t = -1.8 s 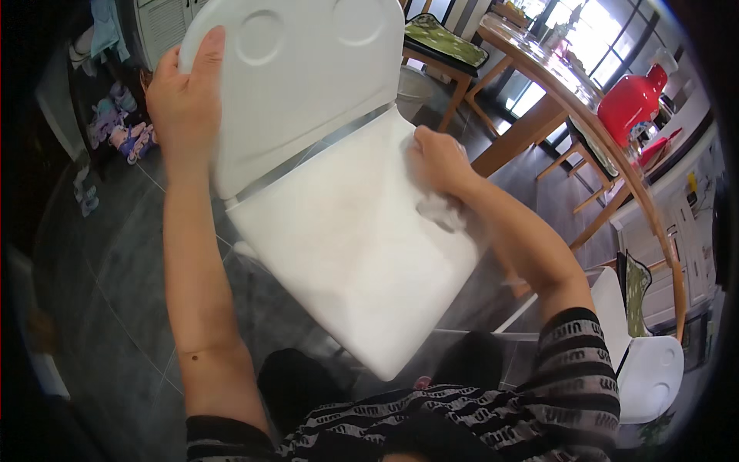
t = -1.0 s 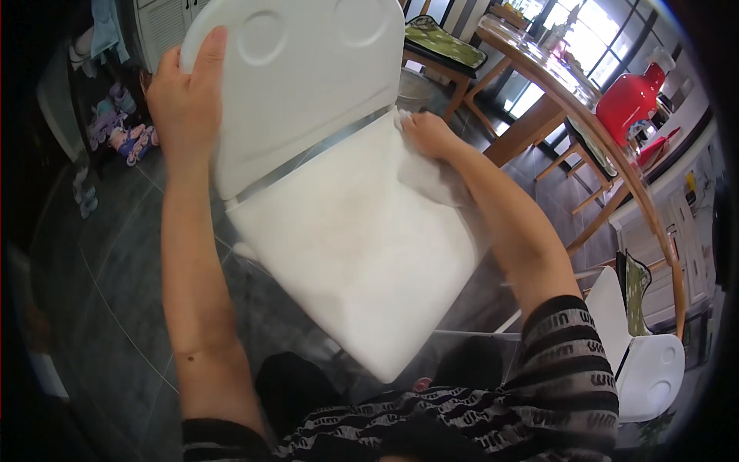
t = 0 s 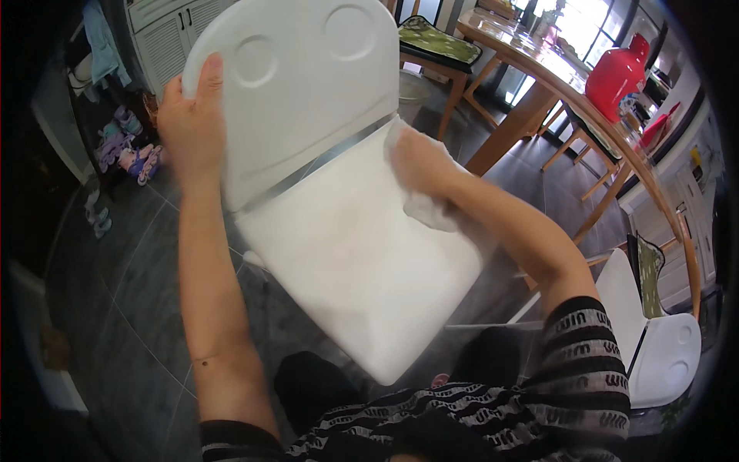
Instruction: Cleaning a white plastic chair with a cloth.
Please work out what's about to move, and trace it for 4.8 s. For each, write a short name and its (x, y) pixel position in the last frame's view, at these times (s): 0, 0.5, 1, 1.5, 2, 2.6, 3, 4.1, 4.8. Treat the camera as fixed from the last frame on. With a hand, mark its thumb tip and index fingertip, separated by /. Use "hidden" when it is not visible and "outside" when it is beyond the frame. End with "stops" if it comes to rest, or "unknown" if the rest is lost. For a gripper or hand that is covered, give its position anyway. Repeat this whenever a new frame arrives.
white plastic chair: (344, 208) (356, 204) (357, 201) (357, 203) (358, 205) (351, 180) (354, 177) stops
white cleaning cloth: (425, 201) (416, 219) (432, 203) (429, 186) (489, 239) (479, 204) (468, 180) (424, 150) (492, 211)
left hand: (220, 56)/(208, 72) (233, 43)/(219, 63) (234, 43)/(218, 61) (223, 47)/(213, 67) (223, 47)/(209, 70) (232, 36)/(216, 56) (232, 35)/(215, 55) (235, 37)/(220, 57) (230, 37)/(211, 60)
right hand: (391, 158)/(402, 157) (372, 169)/(372, 150) (403, 155)/(407, 148) (405, 139)/(412, 137) (485, 177)/(487, 188) (460, 157)/(460, 163) (441, 129)/(444, 140) (412, 121)/(412, 123) (478, 160)/(474, 179)

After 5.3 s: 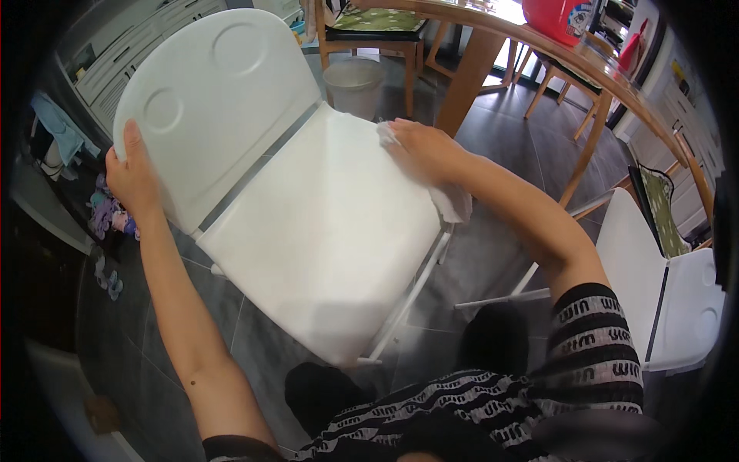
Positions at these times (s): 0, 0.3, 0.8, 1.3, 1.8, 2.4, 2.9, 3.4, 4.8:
white cleaning cloth: (445, 193) (434, 188) (409, 184) (334, 228) (444, 159) (447, 156) (461, 172) (444, 167) (430, 138)
right hand: (392, 147)/(396, 140) (382, 150)/(381, 133) (356, 152)/(349, 137) (292, 282)/(278, 238) (448, 153)/(445, 150) (443, 168)/(444, 160) (487, 147)/(468, 143) (440, 145)/(437, 140) (414, 140)/(414, 147)

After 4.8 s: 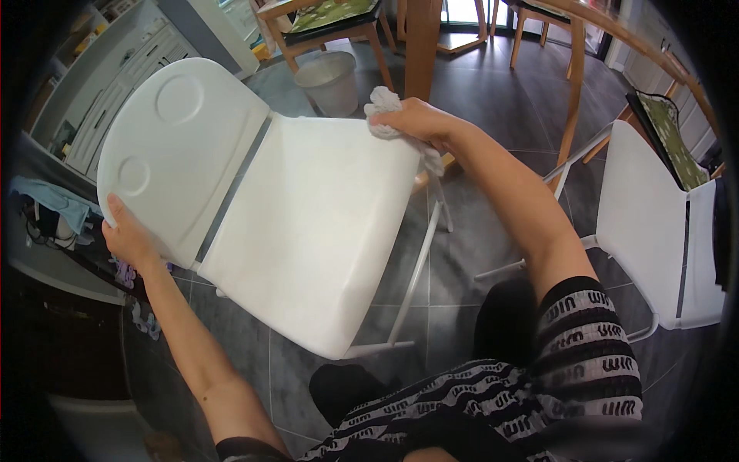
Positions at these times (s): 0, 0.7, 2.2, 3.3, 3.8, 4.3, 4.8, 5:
white cleaning cloth: (393, 119) (414, 117) (434, 145) (412, 112) (408, 169) (401, 229) (377, 287) (412, 135)
right hand: (373, 127)/(381, 131) (397, 113)/(394, 126) (412, 153)/(417, 134) (401, 113)/(397, 116) (398, 174)/(402, 136) (382, 242)/(383, 201) (366, 277)/(354, 242) (398, 134)/(406, 105)

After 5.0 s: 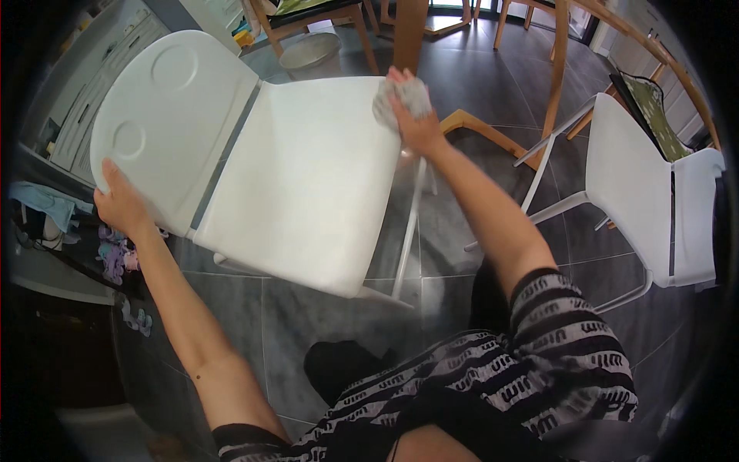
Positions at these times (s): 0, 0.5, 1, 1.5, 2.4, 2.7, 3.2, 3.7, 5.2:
white cleaning cloth: (401, 103) (409, 198) (398, 173) (387, 222) (396, 159) (400, 151) (384, 76) (368, 63) (236, 212)
left hand: (109, 158)/(112, 176) (109, 159)/(113, 180) (106, 161)/(108, 181) (307, 97)/(280, 72) unknown
right hand: (387, 102)/(395, 76) (397, 202)/(396, 184) (390, 165)/(374, 161) (373, 213)/(364, 220) (386, 149)/(370, 156) (386, 149)/(375, 151) (368, 79)/(377, 74) (359, 71)/(370, 71) (243, 223)/(239, 188)

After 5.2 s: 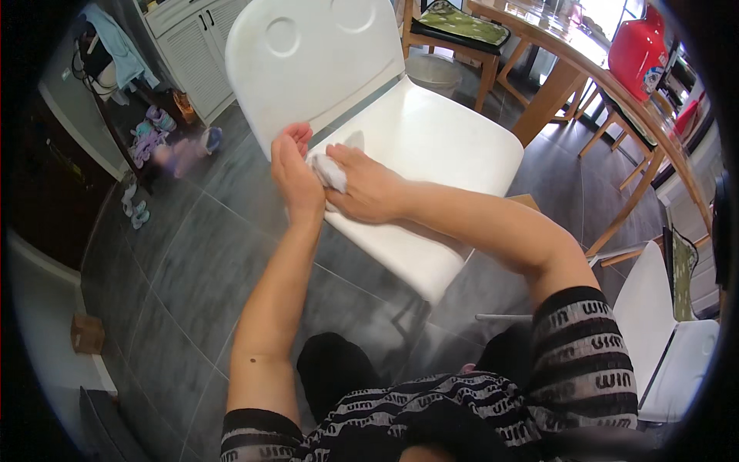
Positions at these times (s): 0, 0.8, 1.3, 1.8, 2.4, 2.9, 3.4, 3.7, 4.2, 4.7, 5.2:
white cleaning cloth: (328, 173) (327, 137) (346, 123) (309, 180) (376, 232) (355, 129) (391, 208) (388, 109) (350, 184) (388, 140) (381, 156)
left hand: (284, 137)/(300, 125) (269, 132)/(283, 138) (270, 130)/(287, 138) (270, 130)/(294, 134) (265, 131)/(290, 125) (261, 130)/(301, 133) (260, 133)/(294, 130) (261, 133)/(294, 128) (259, 135)/(290, 129) (262, 132)/(298, 137) (263, 135)/(290, 131)
right hand: (331, 188)/(341, 153) (341, 148)/(349, 129) (358, 131)/(368, 119) (324, 197)/(320, 173) (370, 243)/(360, 218) (347, 146)/(363, 141) (393, 212)/(393, 187) (387, 126)/(400, 120) (361, 188)/(364, 172) (398, 160)/(399, 147) (391, 165)/(391, 157)

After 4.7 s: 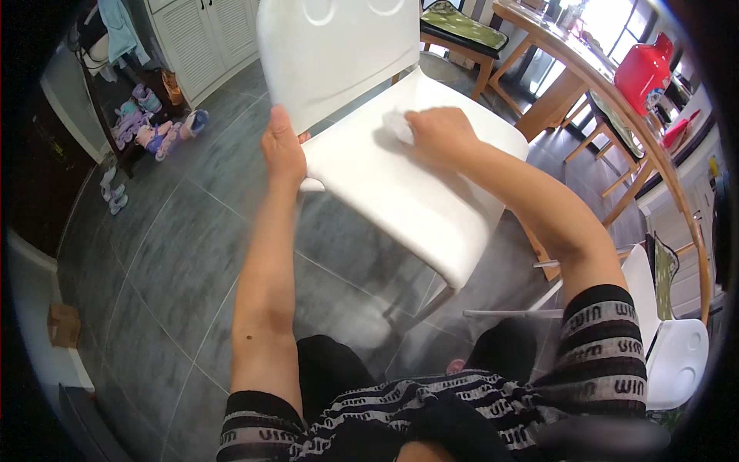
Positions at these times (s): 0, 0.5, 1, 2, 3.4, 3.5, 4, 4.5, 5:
white plastic chair: (381, 137) (379, 136) (383, 136) (380, 124) (382, 122) (382, 122) (382, 122) (368, 119) (367, 102)
white cleaning cloth: (398, 127) (391, 143) (374, 96) (430, 220) (429, 144) (426, 150) (380, 251) (392, 252) (278, 187)
left hand: (271, 104)/(304, 116) (271, 108)/(296, 109) (271, 108)/(302, 110) (272, 86)/(296, 100) (414, 142)/(407, 128) (407, 148)/(401, 136) (392, 281)/(389, 276) (425, 257)/(377, 243) (290, 197)/(272, 194)
right hand: (408, 147)/(409, 135) (401, 152)/(401, 144) (386, 114)/(392, 111) (428, 233)/(423, 212) (422, 128)/(412, 129) (428, 116)/(409, 119) (414, 123)/(404, 124) (464, 110)/(479, 107) (450, 124)/(468, 131)

